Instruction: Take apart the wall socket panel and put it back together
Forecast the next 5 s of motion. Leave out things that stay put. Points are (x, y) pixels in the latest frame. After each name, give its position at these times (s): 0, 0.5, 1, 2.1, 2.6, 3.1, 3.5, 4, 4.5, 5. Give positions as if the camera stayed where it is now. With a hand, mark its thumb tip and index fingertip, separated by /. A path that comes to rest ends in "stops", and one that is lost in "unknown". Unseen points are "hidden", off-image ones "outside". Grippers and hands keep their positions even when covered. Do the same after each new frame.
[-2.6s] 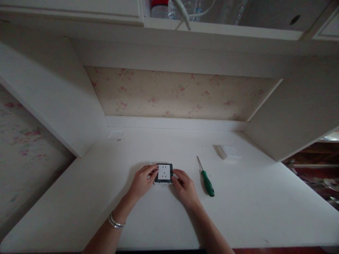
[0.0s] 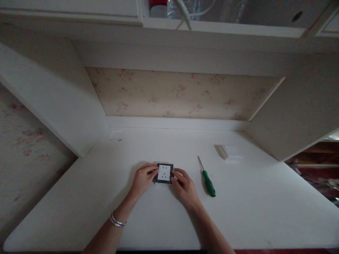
left hand: (158, 170)/(160, 169) (158, 170)/(161, 169) (158, 170)/(161, 169) (158, 170)/(158, 164) stops

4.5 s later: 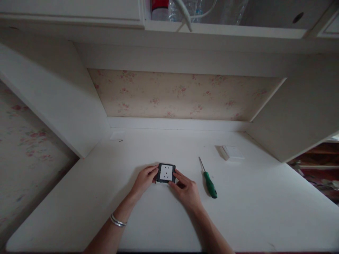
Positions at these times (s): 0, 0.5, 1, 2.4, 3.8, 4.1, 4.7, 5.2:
small metal screw: (121, 141) (121, 141) (121, 141) (121, 141) (121, 141) (123, 141) (152, 154) (181, 185)
left hand: (159, 169)/(160, 166) (160, 170)/(159, 165) (160, 170)/(160, 166) (161, 170)/(160, 165) (152, 163)/(154, 160) (124, 142)/(124, 141) (148, 154)/(149, 156) (178, 188)/(182, 190)
right hand: (172, 183)/(173, 174) (172, 183)/(172, 174) (172, 183)/(172, 174) (178, 177)/(174, 170) (179, 176)/(176, 171) (181, 173)/(179, 171) (179, 178)/(177, 175) (182, 191)/(181, 186)

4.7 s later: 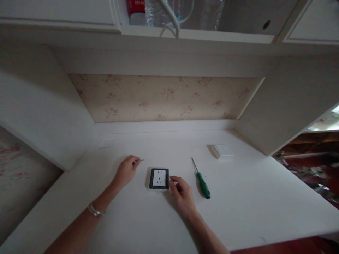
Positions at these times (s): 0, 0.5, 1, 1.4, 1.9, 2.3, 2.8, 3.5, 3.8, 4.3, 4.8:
small metal screw: (142, 160) (170, 192) (172, 177) (164, 176) (160, 178) (159, 181) (160, 179) hidden hidden hidden hidden
left hand: (139, 160)/(140, 162) (170, 194)/(174, 196) (156, 185)/(152, 163) (157, 193)/(156, 169) stops
right hand: (171, 183)/(169, 179) (175, 196)/(173, 191) (177, 177)/(176, 173) (170, 177)/(167, 175) (170, 181)/(163, 179) (167, 179)/(163, 181) (167, 177)/(164, 178) (167, 177)/(164, 180) (168, 177)/(163, 180) (168, 184)/(163, 172) (167, 194)/(164, 177)

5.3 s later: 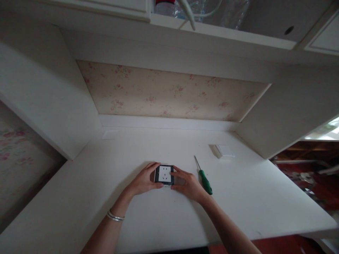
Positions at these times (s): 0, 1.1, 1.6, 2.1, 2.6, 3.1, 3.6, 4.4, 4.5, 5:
green-handled screwdriver: (203, 177) (203, 177) (203, 177) (203, 177) (203, 177) (203, 177) (203, 178) (180, 162) (175, 164) (169, 164)
right hand: (173, 188)/(170, 174) (174, 174)/(170, 172) (173, 171)/(171, 169) (177, 172)/(172, 169) (174, 177)/(171, 168) (175, 178)/(173, 170) (200, 184)/(203, 174) (184, 157)/(187, 153) (178, 159)/(180, 156) (171, 158)/(172, 156)

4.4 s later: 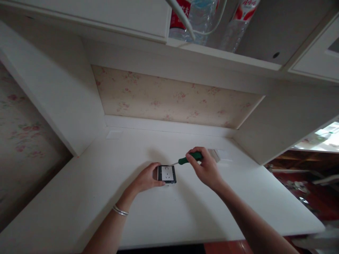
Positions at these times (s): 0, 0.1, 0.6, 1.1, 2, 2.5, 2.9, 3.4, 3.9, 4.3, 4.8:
green-handled screwdriver: (185, 159) (180, 161) (175, 161) (173, 160) (173, 161) (169, 155) (167, 155) stops
right hand: (188, 156)/(191, 152) (183, 157)/(184, 154) (176, 157)/(177, 155) (174, 156)/(174, 154) (173, 157)/(174, 156) (168, 149)/(169, 147) (164, 152)/(162, 143) (164, 149)/(168, 146) (164, 154)/(165, 147) (162, 153)/(162, 144) (162, 152)/(163, 145)

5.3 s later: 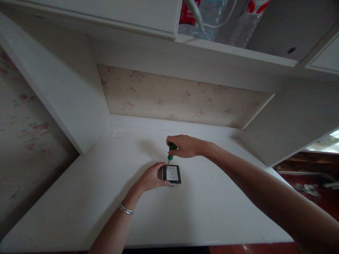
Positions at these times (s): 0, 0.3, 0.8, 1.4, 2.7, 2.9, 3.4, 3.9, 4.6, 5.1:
right hand: (170, 154)/(169, 147) (172, 152)/(173, 148) (169, 157)/(166, 147) (169, 156)/(167, 147) (168, 156)/(170, 148) (169, 156)/(167, 147) (169, 155)/(173, 145) (169, 159)/(166, 148) (165, 159)/(167, 150) (167, 156)/(170, 148)

